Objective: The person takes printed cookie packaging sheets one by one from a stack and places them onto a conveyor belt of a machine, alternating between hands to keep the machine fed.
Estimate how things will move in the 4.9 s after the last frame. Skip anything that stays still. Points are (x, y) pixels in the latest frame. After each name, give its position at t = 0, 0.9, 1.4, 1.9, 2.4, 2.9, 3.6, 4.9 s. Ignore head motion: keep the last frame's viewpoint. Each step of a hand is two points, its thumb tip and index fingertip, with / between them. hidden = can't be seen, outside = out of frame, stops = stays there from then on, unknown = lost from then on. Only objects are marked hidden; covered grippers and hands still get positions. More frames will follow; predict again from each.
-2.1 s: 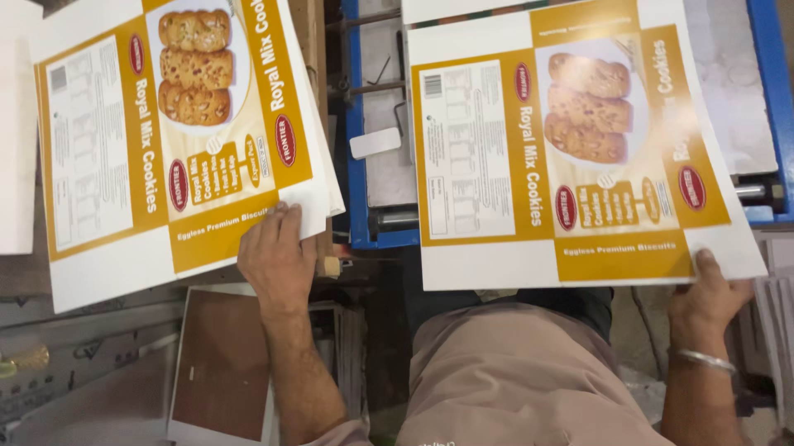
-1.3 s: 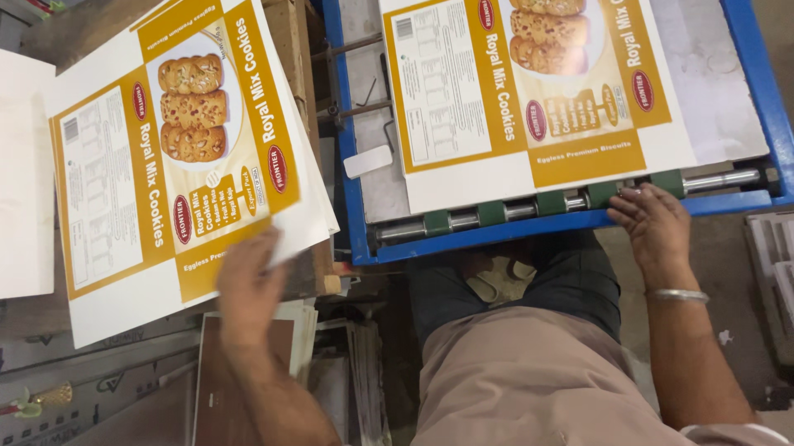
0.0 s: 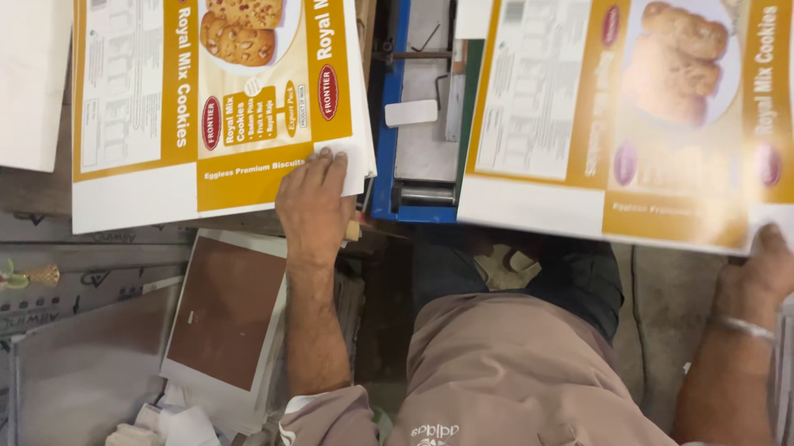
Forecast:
printed cookie packaging sheet: (633, 99) (636, 89) outside outside hidden hidden hidden hidden
printed cookie packaging sheet: (211, 68) (211, 68) (234, 66) (364, 94) (574, 72) (622, 131) (607, 75) hidden
printed cookie packaging sheet: hidden hidden hidden (236, 32) (236, 32) (236, 32) (236, 32) (573, 59)
left hand: (348, 186)/(343, 155) (348, 202)/(341, 163) (312, 190)/(309, 163) (496, 216)/(491, 184) (359, 186)/(338, 151) (345, 179)/(337, 154) (349, 193)/(338, 161) (352, 178)/(329, 135)
right hand: (772, 224)/(767, 202) (723, 202)/(732, 189) (680, 219)/(673, 210) (521, 214)/(501, 184) (727, 171)/(762, 171) (732, 263)/(765, 243) (707, 190)/(718, 180) (740, 182)/(721, 164)

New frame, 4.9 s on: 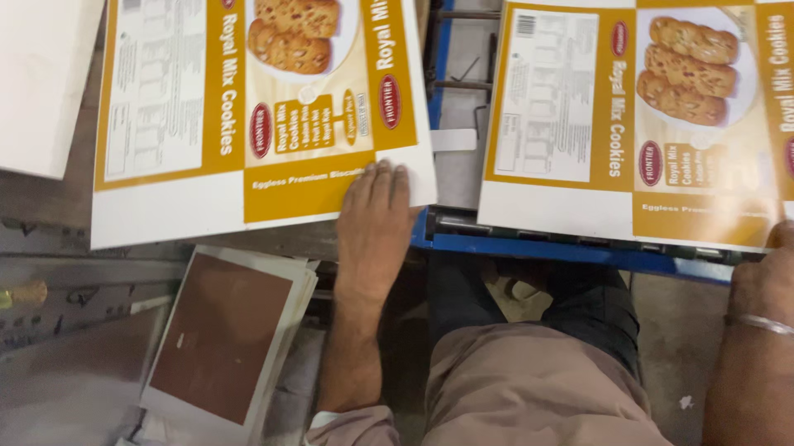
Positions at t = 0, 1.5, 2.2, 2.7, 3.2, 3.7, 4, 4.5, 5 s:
printed cookie packaging sheet: (651, 105) outside outside outside hidden hidden hidden hidden hidden
printed cookie packaging sheet: (258, 74) (303, 87) (563, 100) (710, 115) (708, 179) (726, 125) (766, 90) (766, 90) hidden
printed cookie packaging sheet: hidden hidden (310, 76) (310, 76) (310, 76) (310, 76) (324, 83) (479, 112) (660, 102)
left hand: (416, 209)/(399, 167) (365, 222)/(365, 183) (534, 260)/(525, 212) (390, 202)/(390, 170) (388, 204)/(389, 179) (392, 212)/(392, 182) (383, 215)/(384, 180) (570, 259)/(575, 214) (415, 184)/(408, 150)
right hand: (782, 224)/(760, 205) (700, 250)/(694, 239) (656, 208)/(658, 190) outside (765, 314)/(786, 300) (759, 230)/(769, 221) (690, 245)/(678, 234) (588, 228)/(570, 209) outside

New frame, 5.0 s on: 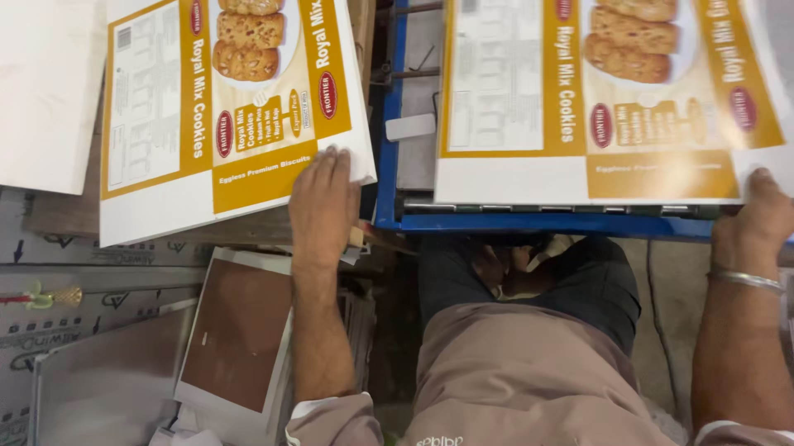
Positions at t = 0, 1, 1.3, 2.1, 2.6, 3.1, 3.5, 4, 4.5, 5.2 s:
printed cookie packaging sheet: (602, 72) (589, 120) (578, 83) (596, 48) hidden hidden hidden hidden hidden hidden
printed cookie packaging sheet: (226, 87) (226, 87) (226, 87) (323, 120) (562, 64) (585, 140) (591, 107) (581, 48) stops
printed cookie packaging sheet: hidden hidden hidden (212, 100) (212, 100) (212, 100) (212, 100) (210, 99) (338, 99) (593, 69)
left hand: (356, 181)/(344, 150) (335, 199)/(327, 181) (338, 209)/(328, 177) (484, 223)/(482, 189) (336, 197)/(320, 164) (326, 197)/(322, 173) (319, 201)/(321, 175) (323, 207)/(315, 173) (491, 212)/(488, 178) (331, 190)/(322, 164)
right hand: (753, 168)/(768, 143) (731, 208)/(753, 190) (684, 192)/(681, 180) (518, 194)/(501, 176) (715, 157)/(749, 143) (715, 274)/(741, 252) (720, 218)/(749, 208) (676, 206)/(666, 199) (528, 199)/(509, 184) (744, 163)/(776, 140)

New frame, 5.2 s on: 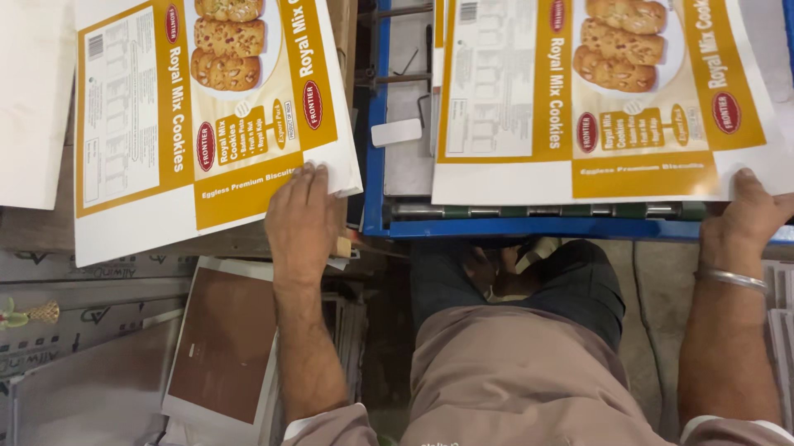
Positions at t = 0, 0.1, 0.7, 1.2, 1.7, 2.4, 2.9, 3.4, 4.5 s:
printed cookie packaging sheet: (593, 74) (602, 77) (590, 144) (579, 89) (579, 50) (579, 50) (579, 50) hidden hidden
printed cookie packaging sheet: (205, 99) (205, 99) (205, 99) (205, 99) (206, 96) (529, 83) (596, 113) (585, 131) (601, 52)
printed cookie packaging sheet: hidden hidden hidden hidden hidden (210, 96) (210, 96) (210, 96) (354, 117)
left hand: (331, 195)/(323, 168) (328, 198)/(323, 173) (324, 206)/(316, 177) (333, 210)/(318, 179) (294, 182)/(289, 155) (360, 203)/(330, 167) (334, 202)/(322, 176) (335, 211)/(321, 181) (504, 245)/(498, 198)
right hand: (740, 170)/(771, 148) (743, 180)/(768, 161) (735, 266)/(754, 244) (679, 196)/(671, 188) (602, 205)/(584, 194) (704, 159)/(726, 136) (737, 229)/(758, 207) (732, 233)/(759, 221) (517, 214)/(500, 191)

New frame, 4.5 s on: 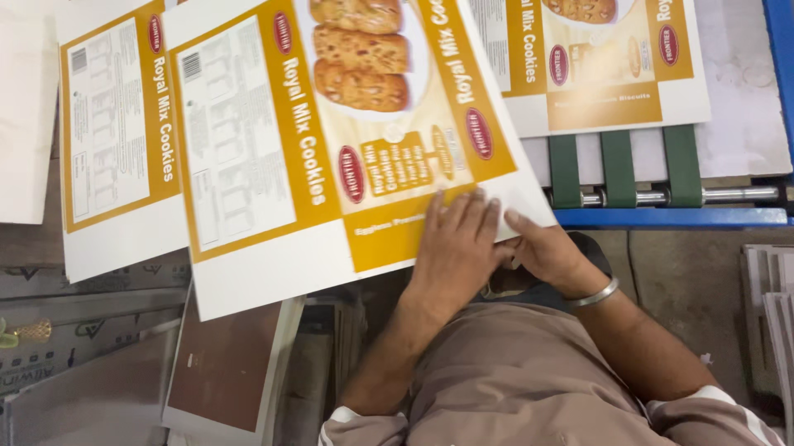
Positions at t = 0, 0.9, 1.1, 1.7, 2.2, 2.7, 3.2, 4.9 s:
printed cookie packaging sheet: (341, 124) (584, 133) (571, 155) (563, 96) (551, 60) (551, 60) (551, 60) hidden
printed cookie packaging sheet: (130, 130) (130, 130) (130, 130) (130, 130) (227, 119) (452, 115) (588, 94) (543, 46)
left hand: (496, 245)/(488, 198) (322, 210)/(316, 185) (322, 209)/(302, 180) (323, 215)/(307, 188) (348, 202)/(344, 163) (410, 228)/(374, 178) (312, 199)/(303, 175) unknown
right hand: (508, 213)/(491, 191) (730, 239)/(750, 219) (718, 268)/(734, 243) (686, 187)/(688, 174) (570, 205)/(552, 192) (627, 175)/(637, 144) (723, 197)/(733, 176) outside

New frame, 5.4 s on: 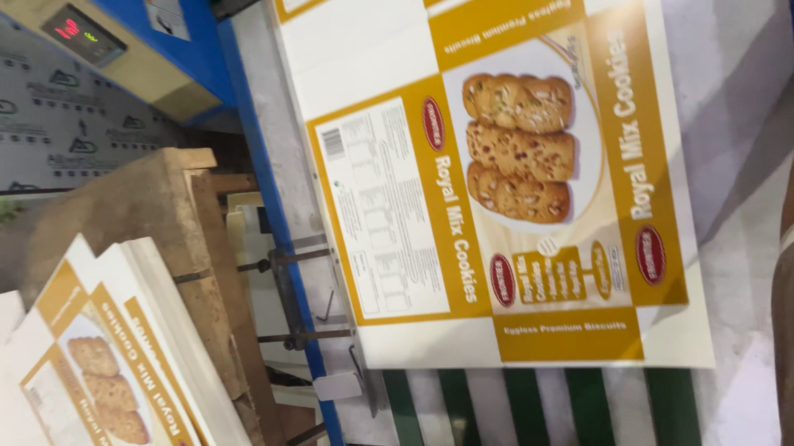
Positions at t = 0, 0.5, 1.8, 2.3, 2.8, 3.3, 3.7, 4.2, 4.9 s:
printed cookie packaging sheet: (87, 390) (87, 390) outside outside outside outside hidden hidden hidden
printed cookie packaging sheet: hidden hidden outside outside outside (464, 443) outside outside (408, 424)

